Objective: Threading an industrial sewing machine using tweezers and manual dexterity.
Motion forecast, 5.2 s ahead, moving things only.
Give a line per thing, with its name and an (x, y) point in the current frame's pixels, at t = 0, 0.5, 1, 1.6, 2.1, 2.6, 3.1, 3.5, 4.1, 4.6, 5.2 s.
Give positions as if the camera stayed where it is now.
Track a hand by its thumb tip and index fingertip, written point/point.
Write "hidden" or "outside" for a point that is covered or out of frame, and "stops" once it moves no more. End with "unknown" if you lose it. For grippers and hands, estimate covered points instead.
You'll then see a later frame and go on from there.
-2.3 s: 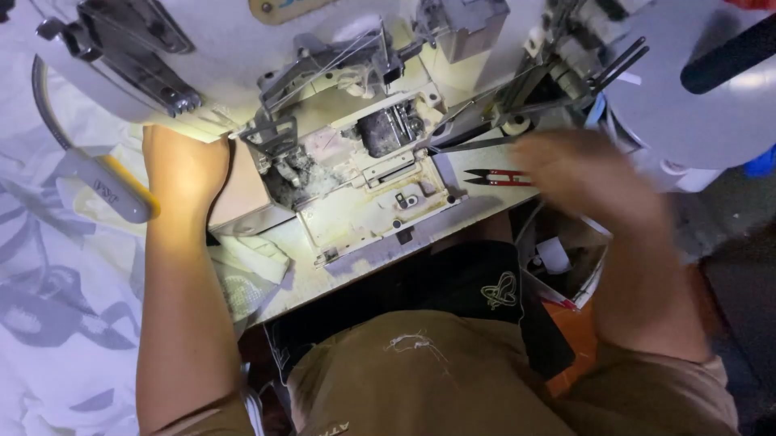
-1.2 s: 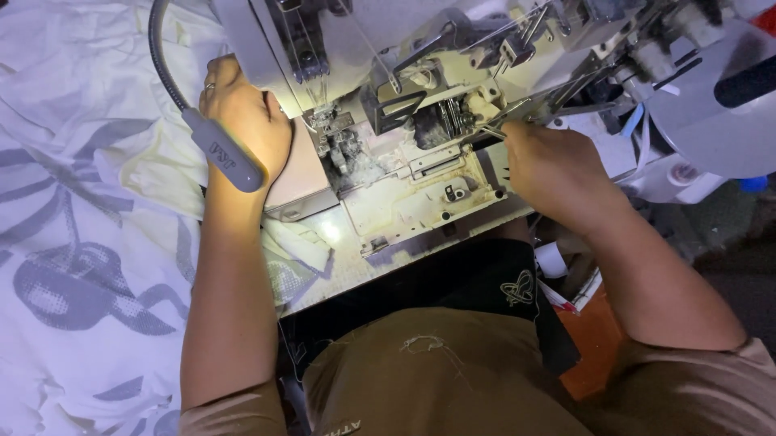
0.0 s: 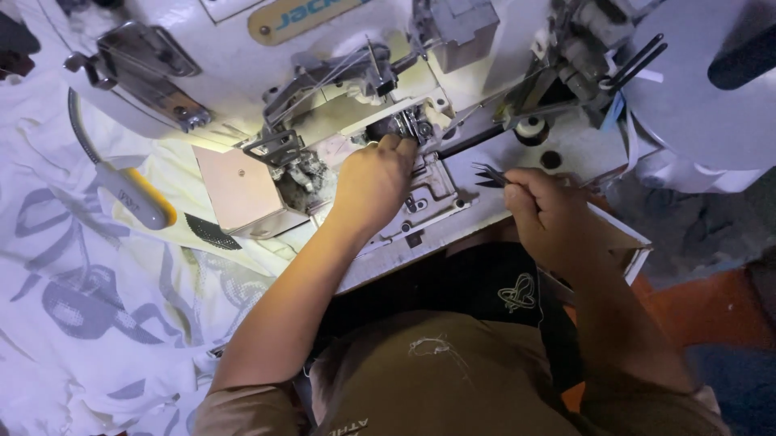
long metal tweezers: (500, 177) (492, 180) (462, 190) (431, 212) (454, 159) (442, 155) (465, 149) (461, 158) (455, 152) (450, 156) (460, 155)
thin white sewing thread: (410, 148) (409, 178) (373, 179) (412, 231) (415, 161) (411, 157) hidden hidden hidden hidden (410, 171)
left hand: (406, 163)/(403, 159) (391, 200)/(398, 208) (325, 215)/(327, 220) (426, 160)/(428, 199) (390, 166)/(396, 173) (395, 166)/(398, 173) (395, 133)/(393, 140) (416, 106)/(403, 124) (396, 107)/(405, 127) (403, 109)/(411, 122) (390, 188)/(368, 208)
right hand: (507, 187)/(508, 174) (472, 180)/(466, 156) (450, 191)/(444, 191) (438, 224)/(435, 232) (464, 167)/(458, 156) (455, 168)/(445, 165) (468, 156)/(465, 155) (466, 163)/(463, 165) (464, 159)/(464, 168) (457, 166)/(460, 176) (467, 173)/(467, 161)

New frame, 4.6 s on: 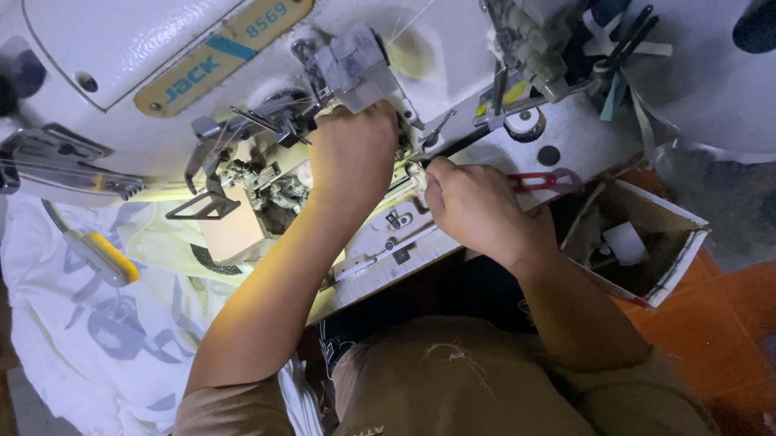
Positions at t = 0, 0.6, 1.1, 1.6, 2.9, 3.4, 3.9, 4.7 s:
long metal tweezers: (423, 170) (432, 169) (404, 274) hidden (430, 224) (430, 255) (377, 262) (403, 239)
thin white sewing thread: hidden (380, 192) (390, 309) (383, 284) (383, 259) (381, 257) (356, 265) (355, 247)
left hand: (365, 128)/(374, 142) (358, 211)/(343, 232) (391, 329)/(400, 349) (371, 376)/(396, 348) (364, 264)/(373, 262) (345, 239)/(356, 206) (349, 270)/(364, 210) (341, 250)/(354, 250)
right hand: (431, 180)/(438, 188) (440, 187)/(442, 173) (385, 289)/(375, 279) (426, 363)/(425, 357) (402, 237)/(406, 261) (402, 255)/(400, 258) (350, 275)/(333, 255) (367, 240)/(358, 237)

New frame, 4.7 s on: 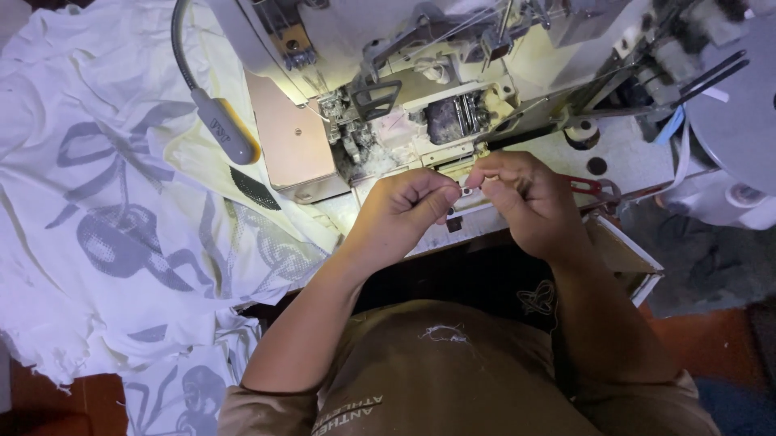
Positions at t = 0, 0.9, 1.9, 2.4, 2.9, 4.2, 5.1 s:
long metal tweezers: (519, 189) (507, 227) (525, 170) (535, 140) (501, 200) (544, 162) (497, 199)
thin white sewing thread: (464, 189) (474, 204) (453, 155) (452, 166) (441, 189) (449, 147) (450, 175)
left hand: (453, 188)/(461, 193) (468, 208)/(476, 203) (426, 148)/(437, 154) (434, 163)/(441, 175) (431, 188)/(438, 195) (438, 148)/(448, 145) (442, 185)/(451, 182)
right hand: (478, 184)/(468, 181) (481, 201)/(480, 206) (525, 200)/(512, 151) (482, 169)/(473, 169) (445, 183)/(435, 175) (503, 163)/(514, 160) (454, 168)/(450, 175)

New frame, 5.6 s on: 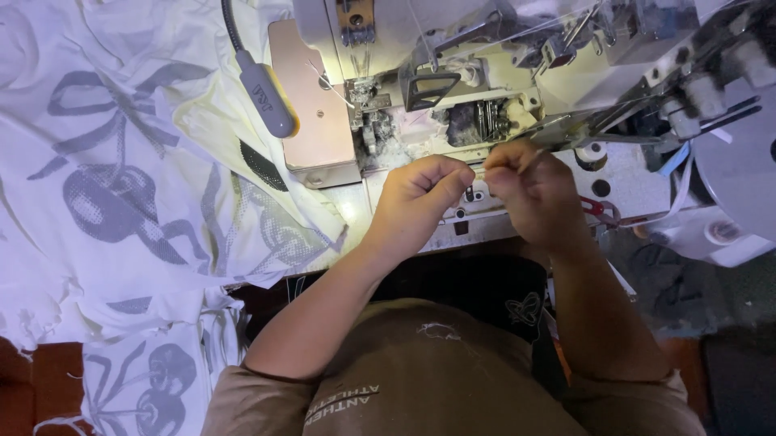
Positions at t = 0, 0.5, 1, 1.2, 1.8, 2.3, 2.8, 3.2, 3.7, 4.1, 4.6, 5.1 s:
long metal tweezers: (533, 160) (571, 204) (567, 179) (563, 180) (565, 179) (564, 183) (572, 170) (572, 176) (521, 109) (495, 101) stops
thin white sewing thread: (479, 172) (475, 158) (470, 151) (471, 152) (473, 154) (473, 155) (479, 153) (479, 149) (490, 141) stops
left hand: (466, 175)/(473, 179) (456, 150)/(463, 158) (461, 153)/(472, 155) (462, 152)/(472, 154) (465, 154)/(474, 154) (465, 155)/(474, 153) (470, 155)/(478, 151) (476, 159)/(478, 148) (458, 186)/(474, 158) (466, 183)/(481, 168) (485, 178)/(484, 168) (490, 175)/(487, 165)
right hand: (488, 169)/(486, 177) (513, 185)/(516, 170) (516, 169)/(516, 164) (517, 167)/(513, 162) (521, 168)/(517, 163) (514, 170)/(510, 166) (529, 160)/(526, 157) (520, 157)/(515, 158) (516, 106)/(523, 125) (540, 99)/(537, 123) (512, 114)/(527, 128) (528, 116)/(529, 130)

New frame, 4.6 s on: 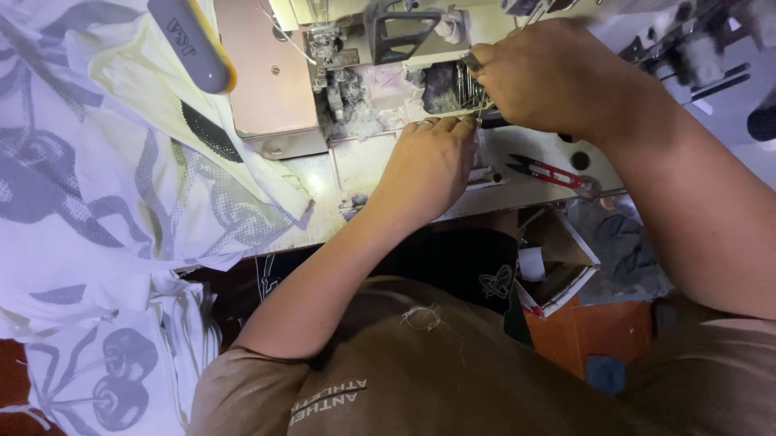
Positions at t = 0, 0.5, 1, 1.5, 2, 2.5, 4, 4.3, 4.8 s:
long metal tweezers: (473, 65) (477, 60) (471, 62) (480, 57) (462, 62) (471, 64) (500, 61) (527, 79) (539, 88)
left hand: (468, 148)/(467, 137) (474, 146)/(471, 134) (469, 151)/(472, 139) (473, 151)/(474, 119) (476, 166)/(471, 120) (448, 162)/(472, 120) (459, 112)/(454, 133) (463, 117)/(460, 100) (472, 114)/(473, 125)
right hand: (500, 76)/(515, 92) (517, 79)/(517, 95) (520, 47)/(539, 85) (491, 56)/(524, 85) (512, 51)/(524, 82) (504, 53)/(517, 77) (497, 68)/(509, 84) (507, 95)/(499, 97) (510, 105)/(508, 107)

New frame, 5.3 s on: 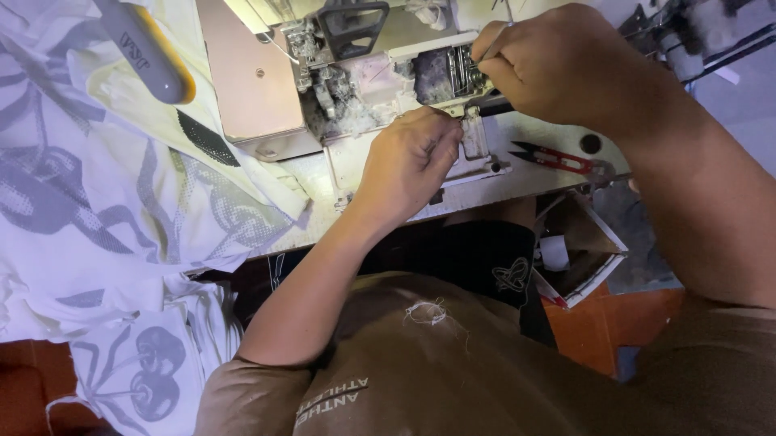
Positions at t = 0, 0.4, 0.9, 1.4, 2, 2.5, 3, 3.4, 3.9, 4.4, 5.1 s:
long metal tweezers: (495, 45) (512, 27) (609, 108) (556, 142) (545, 142) (513, 80) (501, 52) (495, 54) stops
thin white sewing thread: (468, 107) (471, 108) (467, 114) (473, 125) (469, 125) (440, 104) (472, 94) (467, 95) (469, 90) stops
left hand: (454, 133)/(454, 147) (460, 132)/(459, 144) (454, 123)/(461, 131) (461, 124)/(465, 138) (460, 127)/(464, 137) (464, 144)/(460, 134) (476, 152)/(465, 145) (476, 153)/(463, 145) (477, 153)/(465, 143) stops
right hand: (509, 51)/(506, 58) (500, 32)/(540, 67) (565, 111)/(558, 117) (510, 139)/(506, 116) (504, 138)/(496, 121) (504, 81)/(494, 91) (502, 56)/(500, 70) (496, 53)/(502, 74) (505, 52)/(508, 76) (498, 48)/(515, 78) (487, 54)/(489, 67)

